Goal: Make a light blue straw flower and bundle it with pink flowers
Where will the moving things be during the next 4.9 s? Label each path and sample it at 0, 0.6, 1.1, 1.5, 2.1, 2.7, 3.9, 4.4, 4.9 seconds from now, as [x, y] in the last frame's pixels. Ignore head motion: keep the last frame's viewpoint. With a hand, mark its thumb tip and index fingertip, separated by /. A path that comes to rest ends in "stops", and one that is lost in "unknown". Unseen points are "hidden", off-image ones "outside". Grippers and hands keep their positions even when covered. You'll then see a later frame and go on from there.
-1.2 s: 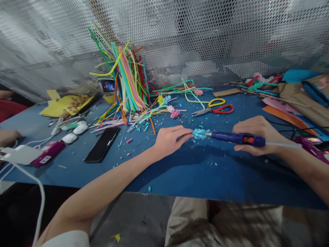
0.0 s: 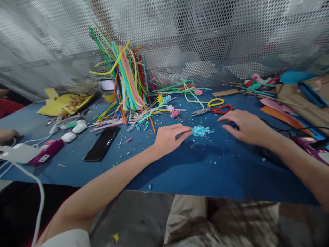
dark blue hot glue gun: [248, 118] [257, 124] stops
small light blue straw piece: hidden [215, 123] [215, 127] [214, 128] [212, 129] [216, 131] [217, 125] [214, 130] [210, 134]
right hand: [226, 128]/[220, 122] [219, 124]/[218, 125] [221, 127]/[217, 126] [220, 129]/[217, 129] [221, 128]/[212, 128] [222, 132]/[217, 133] [225, 127]/[222, 125] [221, 133]/[219, 131] [216, 137]/[215, 134]

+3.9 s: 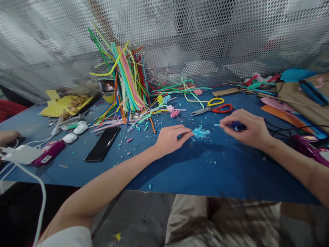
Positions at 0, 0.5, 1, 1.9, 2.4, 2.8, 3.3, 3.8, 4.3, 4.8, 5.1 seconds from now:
light blue straw flower: [200, 132] [201, 134] [202, 135] [203, 136] [203, 136] [203, 135] [203, 136] [203, 135] [203, 134] [201, 131] [196, 124]
small light blue straw piece: [216, 125] [213, 130] [210, 134] [211, 136] [211, 135] [211, 135] [210, 135] [209, 136] hidden hidden hidden
left hand: [192, 134]/[192, 134] [193, 135]/[193, 134] [194, 136]/[194, 134] [194, 138]/[195, 135] [194, 138]/[195, 135] [194, 138]/[195, 134] [195, 138]/[195, 134] [193, 139]/[195, 134] [193, 137]/[194, 133] [192, 134]/[191, 133] [188, 128]/[186, 126]
right hand: [224, 127]/[222, 125] [221, 133]/[219, 131] [216, 136]/[215, 133] [217, 139]/[216, 138] [217, 137]/[217, 136] [216, 137]/[217, 134] [215, 136]/[222, 138] [216, 136]/[224, 141] [219, 133]/[221, 128] [218, 129]/[216, 127] [230, 117]/[227, 114]

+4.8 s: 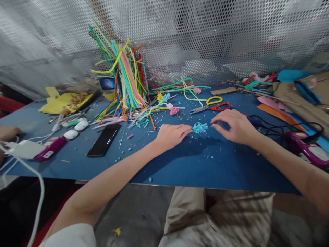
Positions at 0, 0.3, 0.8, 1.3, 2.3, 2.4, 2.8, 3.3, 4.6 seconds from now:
light blue straw flower: [199, 128] [195, 121] [198, 113] [193, 113] [189, 107] [187, 106] [191, 111] [193, 114] [192, 115]
scissors with red and yellow handles: [207, 107] [207, 107] [207, 107] [207, 105] [226, 103] [220, 106] [221, 112] [219, 116] [219, 117]
left hand: [190, 131]/[189, 130] [187, 125]/[185, 124] [189, 116]/[191, 117] [187, 119]/[185, 118] [183, 115]/[182, 114] [182, 115]/[181, 114] [185, 119]/[185, 117] [187, 121]/[187, 120] [187, 121]/[188, 120]
right hand: [216, 126]/[213, 124] [227, 114]/[224, 112] [220, 106]/[211, 101] [216, 107]/[212, 96] [216, 117]/[232, 109] [214, 118]/[230, 110] [217, 122]/[236, 113] [215, 127]/[231, 117] [224, 122]/[231, 121]

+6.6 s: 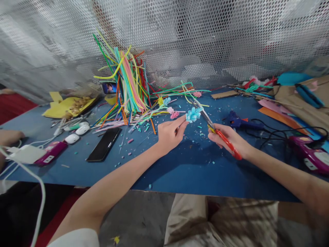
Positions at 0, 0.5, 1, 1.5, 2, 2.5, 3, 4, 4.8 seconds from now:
light blue straw flower: [193, 115] [195, 115] [202, 123] [203, 127] [204, 127] [203, 128] [202, 130] [202, 127] [205, 132]
scissors with red and yellow handles: [212, 125] [216, 121] [236, 114] [232, 120] [232, 119] [231, 122] [225, 124] [224, 120] [226, 120]
left hand: [186, 122]/[187, 119] [185, 123]/[189, 117] [188, 127]/[195, 123] [191, 131]/[197, 127] [196, 132]/[199, 126] [196, 132]/[198, 128] [196, 133]/[198, 129] [194, 130]/[194, 125] [196, 134]/[198, 127]
right hand: [206, 138]/[214, 138] [208, 132]/[215, 132] [216, 126]/[223, 122] [214, 128]/[216, 125] [214, 127]/[217, 124] [212, 131]/[216, 127] [211, 132]/[217, 128] [220, 131]/[226, 127] [222, 131]/[231, 122]

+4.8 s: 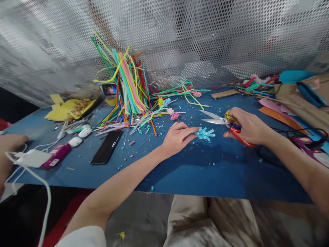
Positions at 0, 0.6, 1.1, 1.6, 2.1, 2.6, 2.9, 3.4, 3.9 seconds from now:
light blue straw flower: [205, 134] [204, 134] [202, 131] [201, 131] [201, 130] [200, 128] [199, 127] [198, 127] [196, 125]
scissors with red and yellow handles: [226, 121] [223, 124] [226, 114] [223, 116] [223, 116] [222, 116] [221, 117] stops
left hand: [197, 136]/[199, 129] [196, 135]/[197, 130] [195, 134]/[196, 127] [192, 131]/[194, 126] [194, 134]/[194, 127] [193, 132]/[192, 127] [192, 131]/[192, 126] [191, 130]/[190, 126] [190, 129]/[189, 125]
right hand: [222, 133]/[231, 123] [222, 137]/[228, 125] [220, 127]/[234, 120] [219, 127]/[232, 120] [220, 127]/[231, 121] [218, 127]/[232, 121] [217, 129]/[229, 121] stops

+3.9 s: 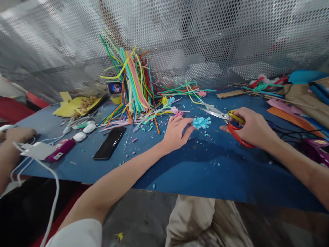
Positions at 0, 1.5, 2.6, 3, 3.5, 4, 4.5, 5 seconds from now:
scissors with red and yellow handles: [226, 117] [225, 117] [225, 121] [224, 122] [224, 126] stops

